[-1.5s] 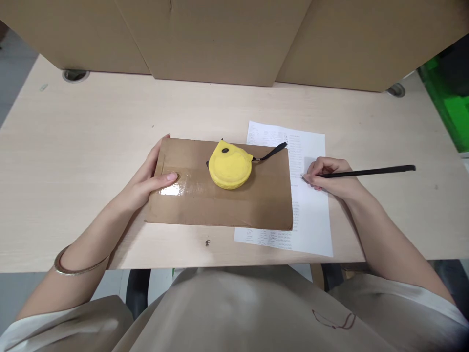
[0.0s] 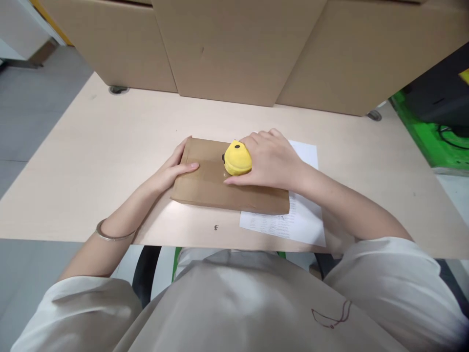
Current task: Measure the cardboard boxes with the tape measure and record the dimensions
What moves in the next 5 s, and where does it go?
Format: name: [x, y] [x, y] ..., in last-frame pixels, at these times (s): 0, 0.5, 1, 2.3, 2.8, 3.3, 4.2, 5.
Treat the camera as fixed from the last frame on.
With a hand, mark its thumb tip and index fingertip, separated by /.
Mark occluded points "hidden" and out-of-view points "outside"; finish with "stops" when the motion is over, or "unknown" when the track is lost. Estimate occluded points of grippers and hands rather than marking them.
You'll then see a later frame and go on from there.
small flat cardboard box: [230, 178] [234, 175] [220, 161] [237, 169] [239, 164] [240, 164] [198, 169] [232, 189]
yellow tape measure: [238, 158] [265, 141] [300, 117] [221, 79] [277, 88] [273, 77] [296, 83] [208, 125]
left hand: [202, 164]/[197, 136] [191, 148]/[187, 138] [136, 120]/[176, 123] [230, 125]/[233, 96] [226, 127]/[222, 88] [226, 122]/[222, 89] [190, 125]/[195, 103] [219, 148]/[215, 133]

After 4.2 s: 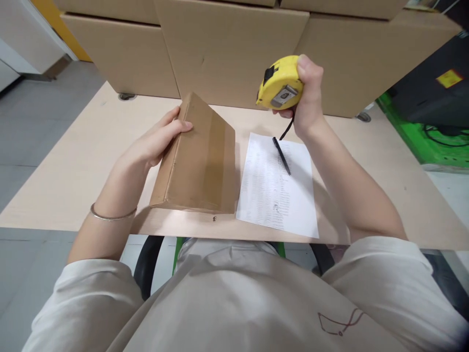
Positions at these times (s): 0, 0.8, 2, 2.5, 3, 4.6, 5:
small flat cardboard box: [198, 158] [225, 174] stops
yellow tape measure: [281, 84] [208, 123] [278, 133] [259, 119] [218, 125] [225, 139] [182, 140]
left hand: [191, 123]/[196, 105] [218, 146]/[215, 133] [214, 149]/[211, 129] [215, 148]/[212, 126] [205, 151]/[203, 134] [196, 162]/[197, 141] [195, 162]/[195, 143]
right hand: [289, 54]/[278, 81] [188, 109]/[212, 121] [273, 118]/[271, 129] [249, 108]/[254, 117] [211, 138]/[224, 125] [186, 133]/[213, 142] [151, 136]/[186, 138]

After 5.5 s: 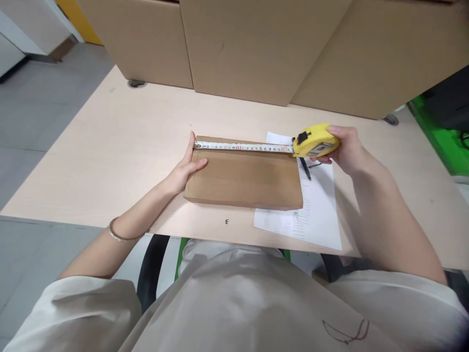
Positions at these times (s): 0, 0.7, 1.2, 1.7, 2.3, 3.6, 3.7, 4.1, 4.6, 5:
yellow tape measure: [315, 142] [318, 154] [278, 136] [215, 132] [250, 153] stops
black pen: [305, 167] [305, 167] [305, 167] [305, 167] [305, 167] [350, 163] stops
left hand: [208, 159]/[193, 129] [208, 158]/[190, 129] [208, 158]/[191, 129] [210, 159]/[207, 134] [210, 158]/[205, 133] [204, 159]/[198, 136] [206, 159]/[198, 136] [205, 158]/[194, 135] stops
right hand: [312, 131]/[304, 144] [319, 142]/[311, 153] [269, 121]/[281, 133] [204, 140]/[217, 128] [290, 144]/[305, 151] [298, 178]/[315, 181] stops

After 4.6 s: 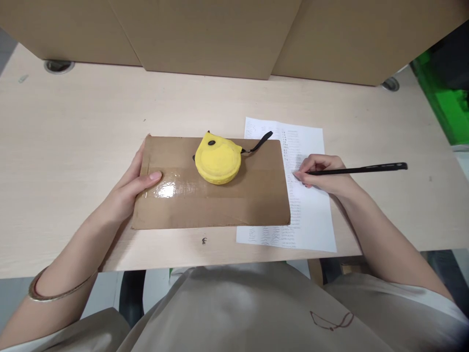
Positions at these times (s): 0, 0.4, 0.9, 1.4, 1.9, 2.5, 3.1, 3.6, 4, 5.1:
right hand: [284, 177]/[305, 177] [285, 177]/[305, 177] [285, 176]/[306, 176] [285, 177]/[307, 177] [286, 176]/[308, 177] [286, 177]/[310, 179] [291, 177]/[310, 179] [296, 177]/[310, 179] [297, 177]/[311, 179] [290, 177]/[313, 179]

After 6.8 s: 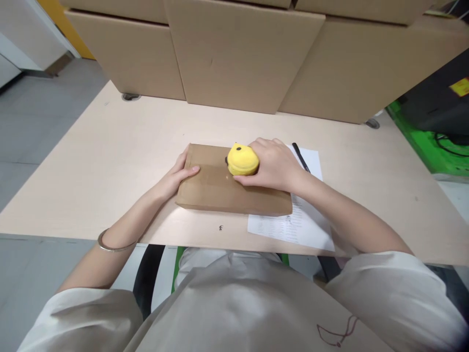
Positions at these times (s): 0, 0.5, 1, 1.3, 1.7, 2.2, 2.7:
small flat cardboard box: [234, 181] [237, 181] [227, 158] [235, 165] [238, 173] [240, 178] [241, 179]
yellow tape measure: [243, 160] [280, 143] [349, 109] [276, 112] [287, 98] [232, 90] [241, 94]
left hand: [201, 167]/[199, 143] [197, 163]/[200, 158] [160, 164]/[168, 133] [240, 239]/[205, 171] [199, 200]/[201, 151] [235, 127]/[235, 99] [232, 132]/[228, 91]

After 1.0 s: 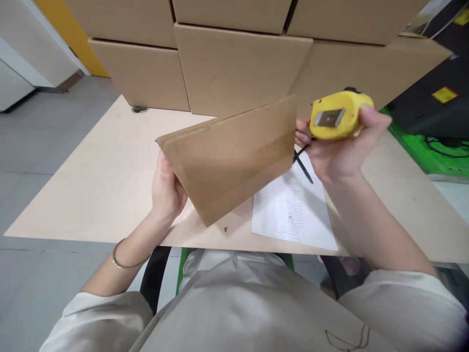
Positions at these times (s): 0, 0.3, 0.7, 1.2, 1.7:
small flat cardboard box: [233, 158] [239, 166] [243, 173] [243, 180] [244, 182]
yellow tape measure: [339, 115] [274, 120] [283, 107] [235, 101] [243, 105]
left hand: [174, 166]/[178, 139] [246, 235]/[214, 171] [207, 199]/[208, 155] [238, 133]/[238, 109] [235, 138]/[230, 102]
right hand: [364, 94]/[313, 117] [294, 99]/[269, 118] [283, 89]/[271, 109] [214, 79]/[233, 111] [226, 79]/[244, 106]

